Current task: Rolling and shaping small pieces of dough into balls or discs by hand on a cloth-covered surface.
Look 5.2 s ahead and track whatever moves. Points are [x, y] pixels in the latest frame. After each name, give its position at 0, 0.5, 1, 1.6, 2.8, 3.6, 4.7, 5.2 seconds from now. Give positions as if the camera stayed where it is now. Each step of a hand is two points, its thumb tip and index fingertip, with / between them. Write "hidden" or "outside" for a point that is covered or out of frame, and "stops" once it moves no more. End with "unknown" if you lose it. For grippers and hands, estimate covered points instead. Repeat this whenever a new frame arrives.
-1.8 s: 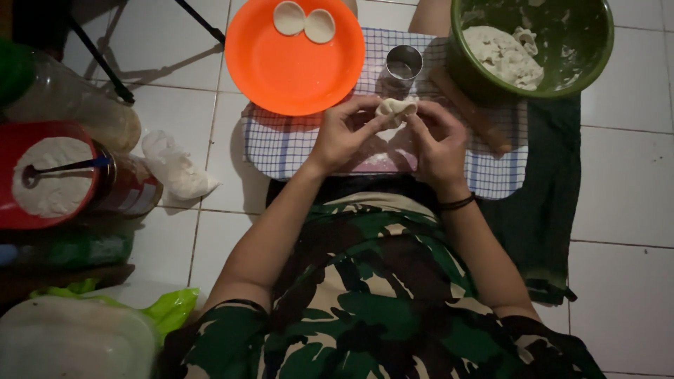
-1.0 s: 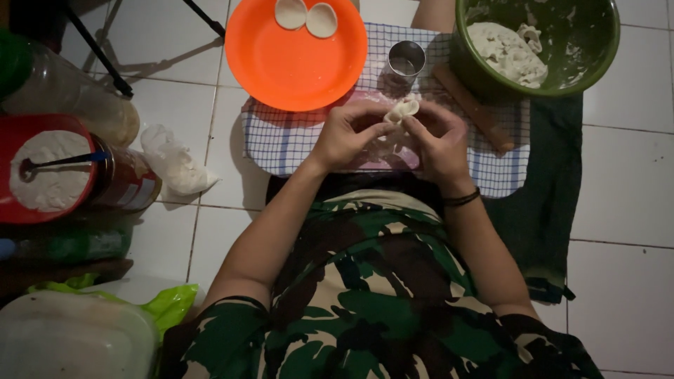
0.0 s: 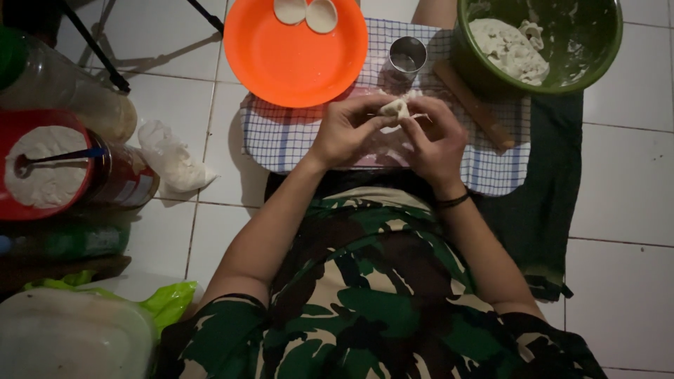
left hand: [393, 118]/[396, 96] [390, 111]/[393, 96] [394, 117]/[393, 101] [399, 125]/[401, 92] [384, 112]/[389, 114] [392, 123]/[394, 116] [393, 122]/[393, 116] [395, 110]/[390, 89]
right hand: [400, 115]/[407, 102] [397, 121]/[396, 100] [409, 111]/[405, 101] [399, 115]/[403, 111] [417, 109]/[429, 83] [404, 118]/[407, 116] [391, 126]/[399, 104] [402, 112]/[407, 97]

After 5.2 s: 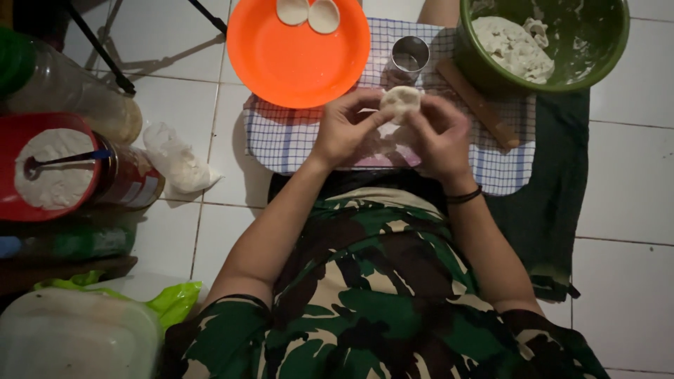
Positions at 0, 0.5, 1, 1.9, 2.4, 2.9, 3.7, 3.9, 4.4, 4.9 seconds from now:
small piece of white dough: [400, 102] [390, 113] [411, 108] [402, 109] [393, 112] [393, 107] [399, 115] [403, 110] [408, 108] [400, 111]
left hand: [396, 111]/[392, 91] [393, 106]/[391, 97] [396, 111]/[398, 102] [397, 111]/[397, 100] [400, 117]/[399, 103] [390, 104]/[391, 94] [395, 115]/[394, 111] [394, 112]/[396, 104] stops
right hand: [404, 114]/[408, 98] [390, 125]/[398, 99] [405, 109]/[405, 105] [401, 122]/[412, 88] [396, 123]/[405, 108] [385, 127]/[398, 108] [398, 117]/[402, 110] [401, 115]/[405, 101] [412, 111]/[416, 106] [399, 113]/[400, 102]

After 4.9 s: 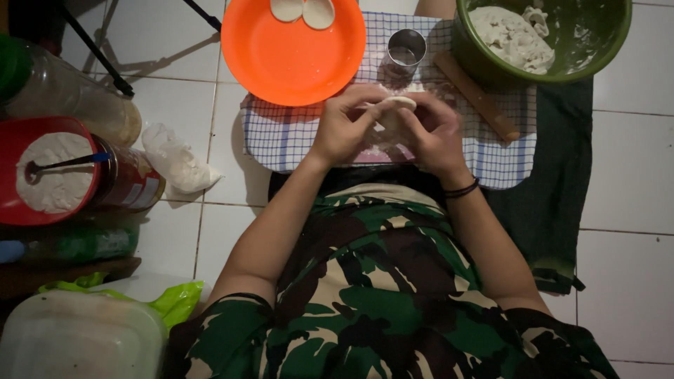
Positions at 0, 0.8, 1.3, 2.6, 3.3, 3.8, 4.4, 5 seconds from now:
left hand: [390, 106]/[392, 96] [387, 104]/[388, 95] [394, 106]/[390, 96] [391, 108]/[388, 100] [393, 110]/[391, 90] [389, 110]/[388, 100] [399, 123]/[395, 91] [390, 109]/[388, 99]
right hand: [395, 108]/[397, 97] [401, 109]/[409, 95] [389, 115]/[399, 94] [381, 119]/[393, 93] [412, 104]/[413, 84] [390, 116]/[403, 85] [406, 108]/[416, 86] [396, 115]/[408, 95]

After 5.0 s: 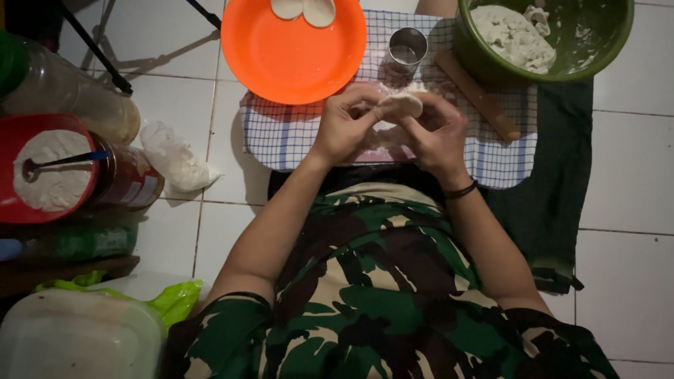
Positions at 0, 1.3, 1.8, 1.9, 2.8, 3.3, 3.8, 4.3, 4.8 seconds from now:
left hand: [391, 108]/[390, 99] [393, 99]/[392, 85] [389, 107]/[391, 94] [388, 108]/[390, 98] [393, 105]/[395, 99] [397, 107]/[394, 98] [399, 110]/[398, 91] [402, 108]/[399, 89] [391, 114]/[394, 102]
right hand: [398, 114]/[409, 95] [391, 122]/[407, 86] [402, 114]/[420, 79] [389, 123]/[406, 93] [393, 118]/[422, 72] [385, 127]/[412, 76] [402, 111]/[412, 93] [400, 109]/[408, 95] [409, 120]/[427, 71]

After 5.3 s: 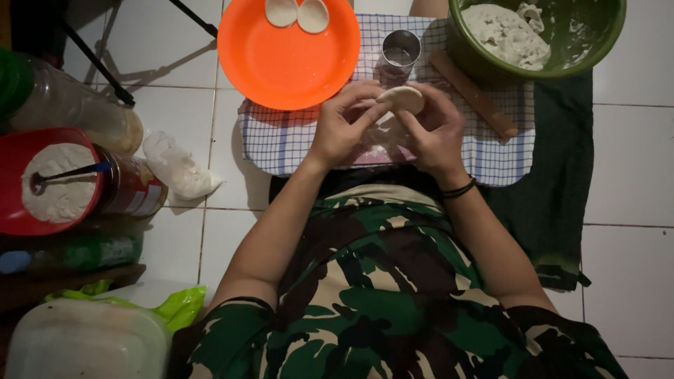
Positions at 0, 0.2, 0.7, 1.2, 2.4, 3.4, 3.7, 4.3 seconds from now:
small piece of white dough: [400, 100] [395, 102] [388, 114] [386, 108] [388, 106] [382, 113] [384, 116] [388, 115]
left hand: [388, 106]/[386, 92] [389, 109]/[381, 74] [388, 104]/[384, 94] [383, 101]/[378, 89] [387, 105]/[384, 88] [386, 113]/[384, 100] stops
right hand: [395, 111]/[411, 82] [393, 116]/[420, 68] [383, 116]/[390, 96] [391, 112]/[396, 92] [396, 109]/[399, 98] [381, 123]/[390, 98] [394, 116]/[398, 109] [397, 115]/[403, 105]

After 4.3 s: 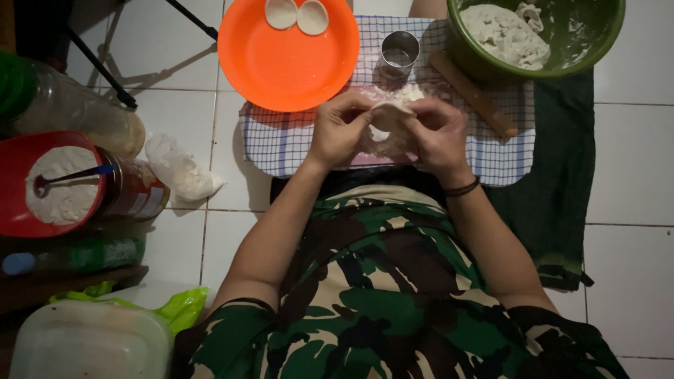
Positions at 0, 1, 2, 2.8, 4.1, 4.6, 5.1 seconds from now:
left hand: [383, 110]/[383, 106] [382, 115]/[383, 108] [387, 106]/[388, 96] [378, 116]/[374, 107] [363, 101]/[366, 93] [387, 132]/[383, 129] [391, 131]/[390, 89]
right hand: [398, 116]/[404, 107] [385, 122]/[399, 93] [403, 107]/[418, 88] [394, 111]/[394, 99] [398, 127]/[394, 123] [406, 122]/[405, 114] [399, 123]/[402, 111]

